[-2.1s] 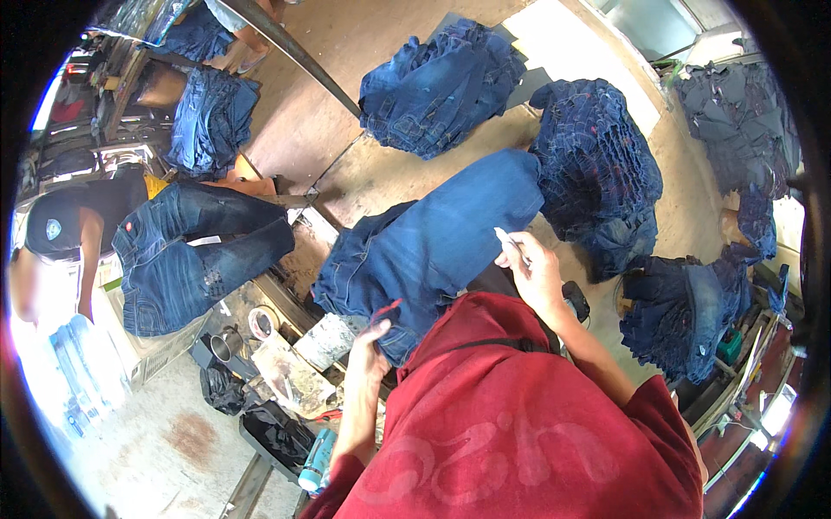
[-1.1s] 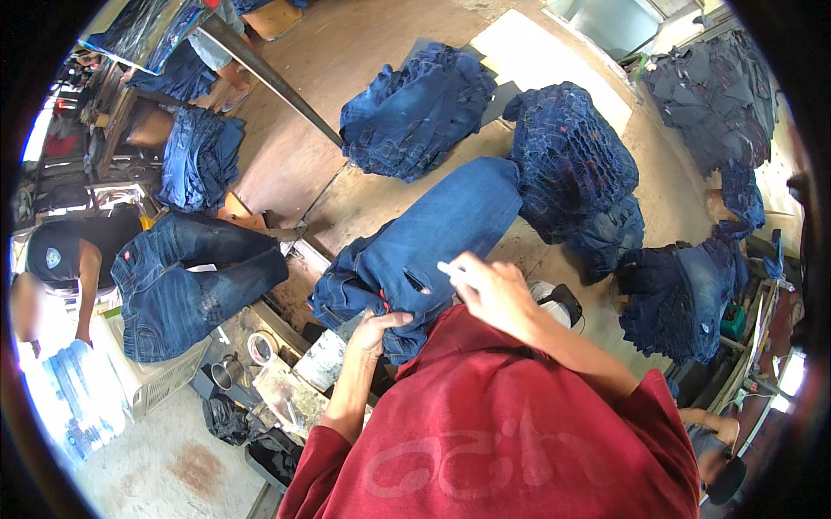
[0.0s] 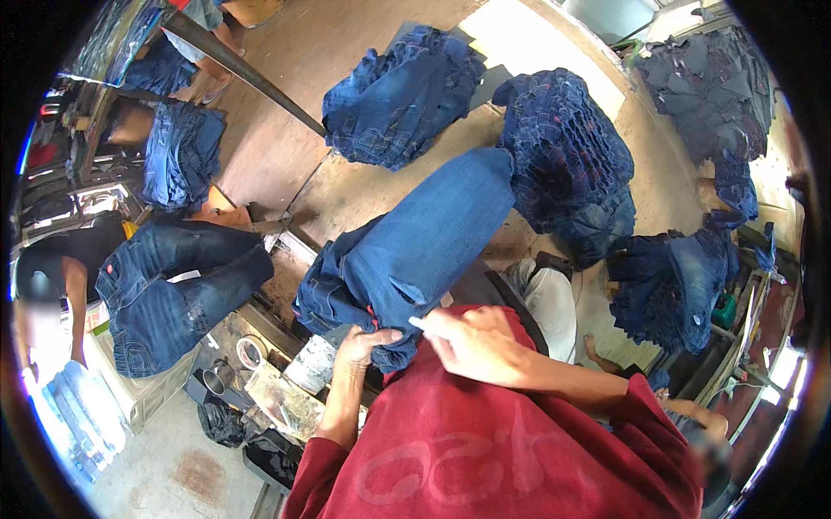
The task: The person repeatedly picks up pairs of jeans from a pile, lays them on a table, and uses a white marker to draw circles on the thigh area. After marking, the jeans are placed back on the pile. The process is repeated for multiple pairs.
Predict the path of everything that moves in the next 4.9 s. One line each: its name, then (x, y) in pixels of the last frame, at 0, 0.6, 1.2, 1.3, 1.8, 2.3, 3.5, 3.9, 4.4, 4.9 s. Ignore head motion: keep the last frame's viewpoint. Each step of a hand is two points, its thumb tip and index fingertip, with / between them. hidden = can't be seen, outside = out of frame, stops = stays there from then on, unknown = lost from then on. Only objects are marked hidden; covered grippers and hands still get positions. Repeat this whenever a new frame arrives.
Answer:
white marker: (419, 323) (527, 130) (630, 111) (626, 120) (591, 122) (615, 133) (465, 303) (506, 265) (558, 165) (628, 129)
blue jeans: (409, 249) (394, 254) (434, 73) (426, 55) (399, 99) stops
blue jeans: hidden hidden hidden hidden (601, 104) (601, 104) (442, 228) (438, 233) (437, 222) (475, 191)
left hand: (397, 338)/(393, 307) (335, 320)/(328, 304) (481, 25)/(480, 21) outside (351, 167)/(347, 160) (573, 141)/(570, 146) (389, 253)/(399, 245) (371, 263)/(373, 257) (388, 249)/(359, 237) (517, 218)/(508, 178)
right hand: (443, 328)/(434, 318) (505, 126)/(517, 140) (612, 103)/(617, 114) (611, 119)/(617, 126) (587, 137)/(596, 125) (607, 136)/(615, 132) (458, 304)/(467, 291) (494, 274)/(496, 267) (541, 139)/(528, 145) (582, 107)/(601, 134)

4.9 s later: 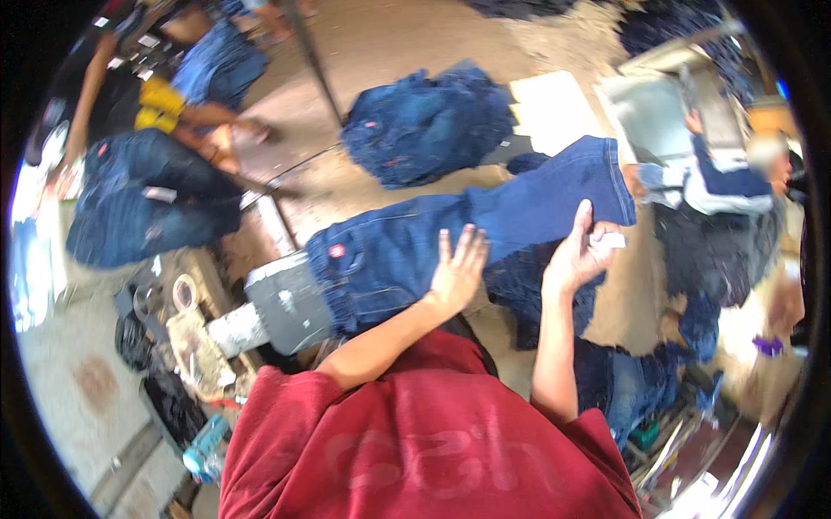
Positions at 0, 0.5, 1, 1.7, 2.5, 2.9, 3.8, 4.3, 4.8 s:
white marker: (610, 241) (337, 297) (652, 208) (429, 275) (410, 277) (404, 244) (412, 266) (413, 255) (413, 248)
blue jeans: (448, 240) (400, 253) (455, 227) (366, 278) (375, 269) stops
left hand: (476, 280)/(483, 240) (480, 267)/(479, 260) (425, 262)/(408, 220) (443, 232)/(404, 201) (434, 198)/(411, 206) (429, 196)/(418, 183) stops
right hand: (578, 206)/(584, 237) (342, 290)/(344, 286) (602, 187)/(618, 208) (425, 279)/(429, 263) (411, 282)/(408, 268) (405, 246)/(403, 239) (413, 263)/(412, 260) (414, 255)/(415, 259) (411, 252)/(413, 251)

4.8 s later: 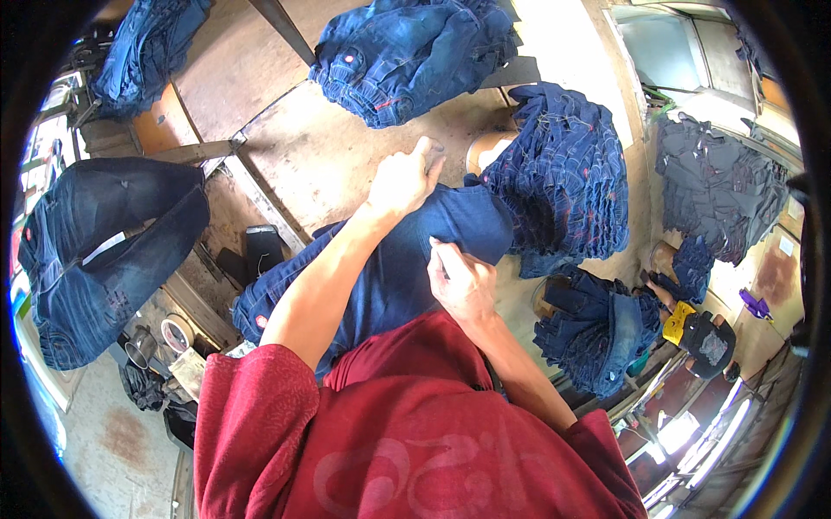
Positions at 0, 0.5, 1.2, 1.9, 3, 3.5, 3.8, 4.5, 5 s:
white marker: (436, 248) (537, 233) (463, 257) (421, 286) (389, 307) (340, 316) (327, 291) (332, 297) (333, 286)
blue jeans: (390, 270) (393, 271) (377, 282) (362, 285) (356, 282) (371, 278) (370, 276) stops
left hand: (442, 162)/(433, 149) (423, 182)/(405, 161) (337, 284)/(323, 255) (304, 362)/(292, 359) (232, 327)/(242, 316) (327, 271)/(316, 250) (325, 269)/(310, 258) stops
right hand: (434, 253)/(437, 253) (519, 229)/(524, 221) (462, 267)/(472, 258) (413, 294)/(416, 277) (383, 309)/(384, 291) (343, 320)/(337, 309) (330, 298)/(326, 288) stops

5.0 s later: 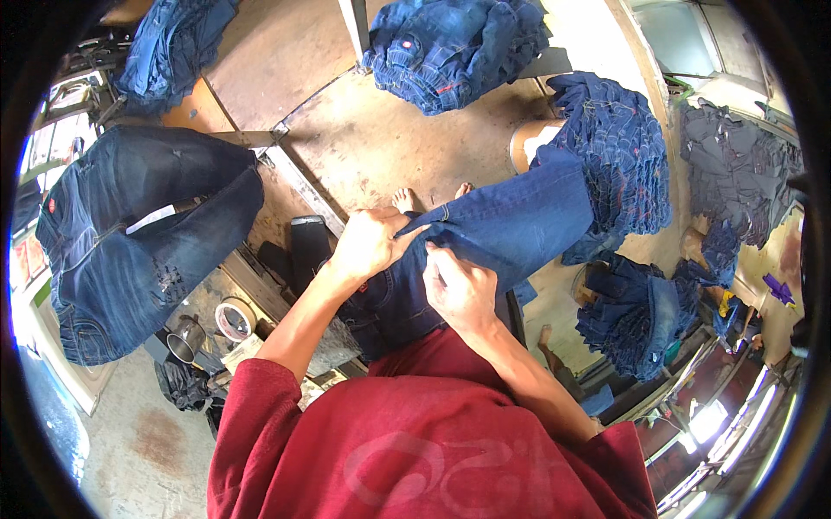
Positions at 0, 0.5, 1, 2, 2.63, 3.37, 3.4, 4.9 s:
white marker: (432, 253) (436, 263) (437, 252) (442, 263) (444, 262) (450, 264) (450, 258) (533, 288)
left hand: (421, 233)/(402, 229) (422, 230)/(404, 229) (421, 230)/(402, 229) (420, 223)/(402, 225) (422, 222)/(398, 229) (424, 221)/(399, 228) (424, 221)/(398, 228) (409, 309)/(414, 290)
right hand: (433, 265)/(430, 257) (435, 265)/(433, 255) (437, 263)/(435, 252) (443, 272)/(440, 264) (446, 272)/(443, 261) (448, 269)/(447, 260) (448, 269)/(447, 260) (526, 291)/(541, 261)

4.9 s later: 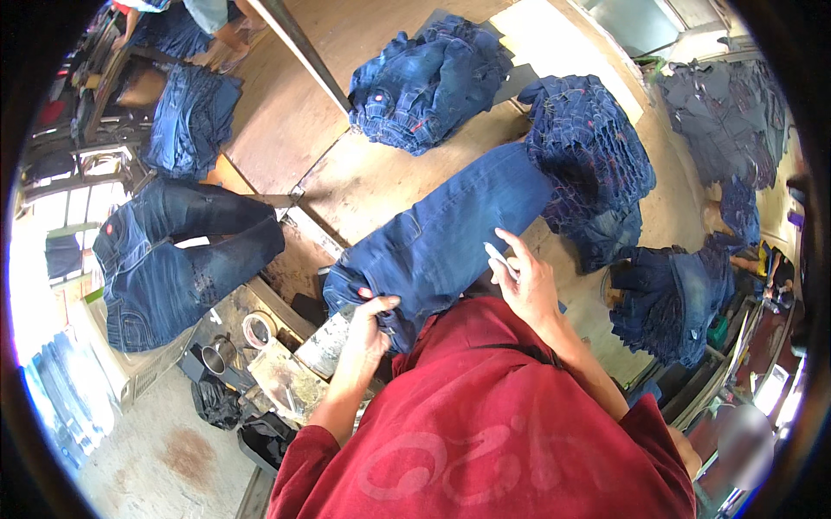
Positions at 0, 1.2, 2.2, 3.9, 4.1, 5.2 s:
white marker: (499, 258) (487, 269) (441, 313) (504, 180) (511, 170) (504, 179)
blue jeans: (435, 244) (434, 246) (433, 248) (435, 241) (439, 232) (465, 219)
left hand: (394, 297)/(400, 284) (404, 331)/(413, 304) (406, 330)/(408, 304) (378, 258)/(376, 256) (400, 256)/(390, 259) (478, 264)/(457, 252)
right hand: (494, 263)/(498, 231) (482, 274)/(488, 239) (447, 308)/(446, 307) (496, 185)/(497, 195) (510, 170)/(504, 180) (506, 178)/(498, 185)

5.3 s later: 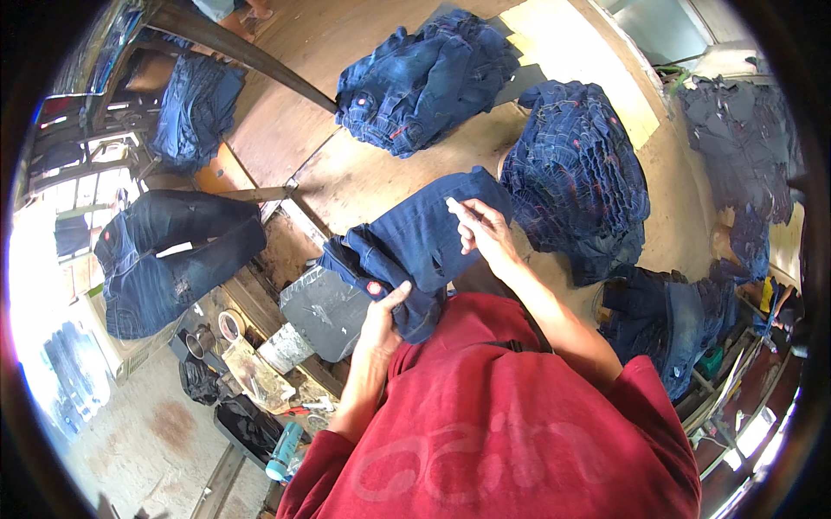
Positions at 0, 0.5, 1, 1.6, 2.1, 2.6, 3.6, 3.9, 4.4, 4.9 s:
white marker: (457, 208) (465, 272) (428, 283) (440, 266) (461, 267) (561, 136) (479, 295) (470, 267) (387, 285) (372, 258)
blue jeans: (415, 244) (420, 242) (421, 242) (420, 238) (422, 239) (439, 218) (390, 262) (385, 264) (389, 264) (385, 249)
left hand: (415, 289)/(417, 275) (426, 294)/(419, 268) (413, 301)/(427, 270) (413, 294)/(427, 268) (408, 299)/(414, 271) (407, 331)/(402, 308) (352, 343)/(352, 323) (297, 323)/(282, 314) (398, 212)/(376, 226) (386, 187)/(370, 207)
right hand: (459, 212)/(451, 214) (466, 284)/(470, 276) (434, 292)/(437, 279) (434, 289)/(436, 270) (469, 277)/(474, 267) (541, 128)/(555, 150) (450, 295)/(460, 296) (460, 274)/(469, 270) (390, 291)/(386, 282) (376, 266)/(372, 260)

